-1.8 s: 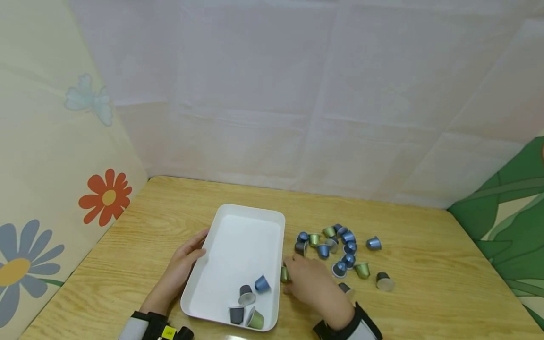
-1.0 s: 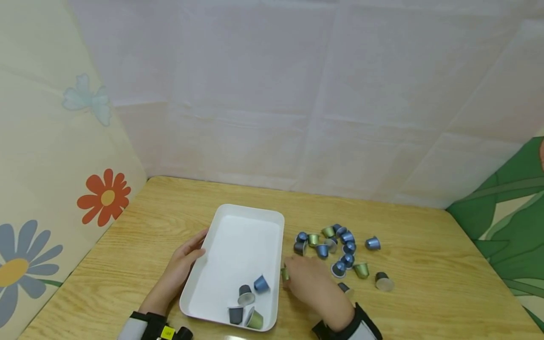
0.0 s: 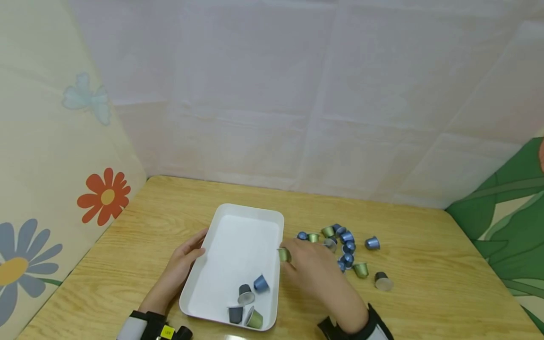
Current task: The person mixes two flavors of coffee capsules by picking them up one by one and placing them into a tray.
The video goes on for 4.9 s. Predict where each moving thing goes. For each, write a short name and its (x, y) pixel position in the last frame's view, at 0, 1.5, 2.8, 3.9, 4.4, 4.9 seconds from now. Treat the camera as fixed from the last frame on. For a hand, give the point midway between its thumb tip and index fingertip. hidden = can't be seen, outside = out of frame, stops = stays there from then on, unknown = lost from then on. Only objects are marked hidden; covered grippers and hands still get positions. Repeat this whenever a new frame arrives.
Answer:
green coffee capsule: (285, 254) (251, 297) (259, 301) stops
right hand: (293, 257) (264, 305) (284, 281) (330, 274) (338, 274) (342, 281)

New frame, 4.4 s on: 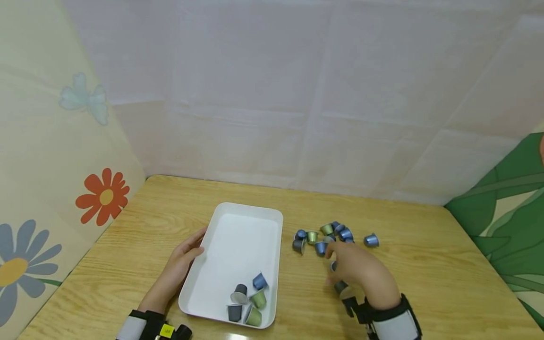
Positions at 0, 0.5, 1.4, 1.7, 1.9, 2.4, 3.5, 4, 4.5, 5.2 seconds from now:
dark gray coffee capsule: (343, 289) (343, 289) (343, 289) (343, 288) (341, 289) (337, 287) (312, 251) (296, 246) (275, 248) (255, 258)
right hand: (337, 272) (340, 278) (344, 296) (348, 298) (348, 296) (344, 294) (319, 254) (304, 248) (285, 253) (264, 261)

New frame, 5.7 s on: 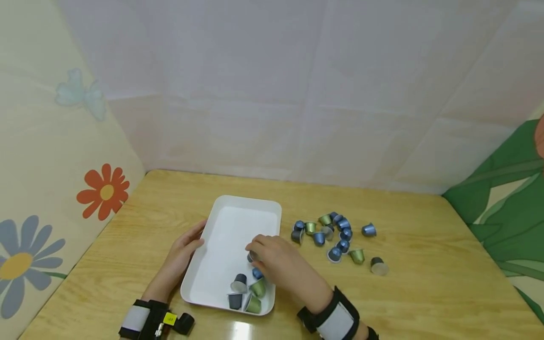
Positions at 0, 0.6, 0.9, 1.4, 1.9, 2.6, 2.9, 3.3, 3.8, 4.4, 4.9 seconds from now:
right hand: (260, 258) (259, 264) (259, 264) (259, 262) (269, 244) (294, 230) (300, 232) (303, 233) stops

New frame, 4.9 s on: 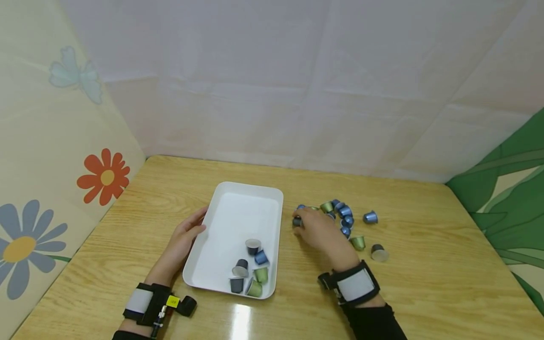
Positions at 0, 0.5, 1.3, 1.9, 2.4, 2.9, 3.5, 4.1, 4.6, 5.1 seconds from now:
dark gray coffee capsule: (298, 221) (294, 216) (271, 229) (255, 244) (247, 257) (247, 263) (248, 263) (252, 261) stops
right hand: (305, 223) (302, 218) (278, 232) (263, 247) (256, 261) (257, 266) (257, 265) (267, 248) (288, 232) (307, 221)

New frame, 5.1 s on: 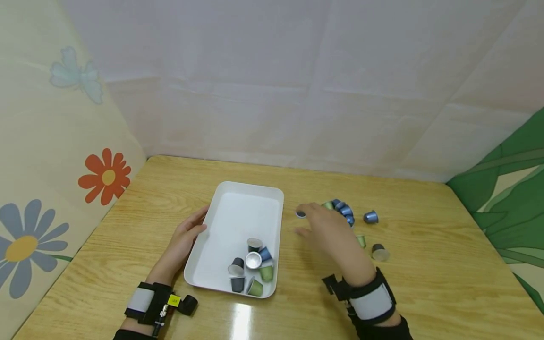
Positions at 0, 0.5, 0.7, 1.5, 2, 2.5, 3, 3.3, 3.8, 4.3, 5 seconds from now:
green coffee capsule: (361, 241) (361, 241) (361, 241) (361, 241) (357, 240) (357, 239) (358, 239) (358, 236) (357, 224) (337, 218) (317, 216)
right hand: (307, 221) (331, 217) (340, 215) (366, 232) (367, 240) (367, 242) (367, 241) (370, 238) (365, 227) (343, 220) (324, 216)

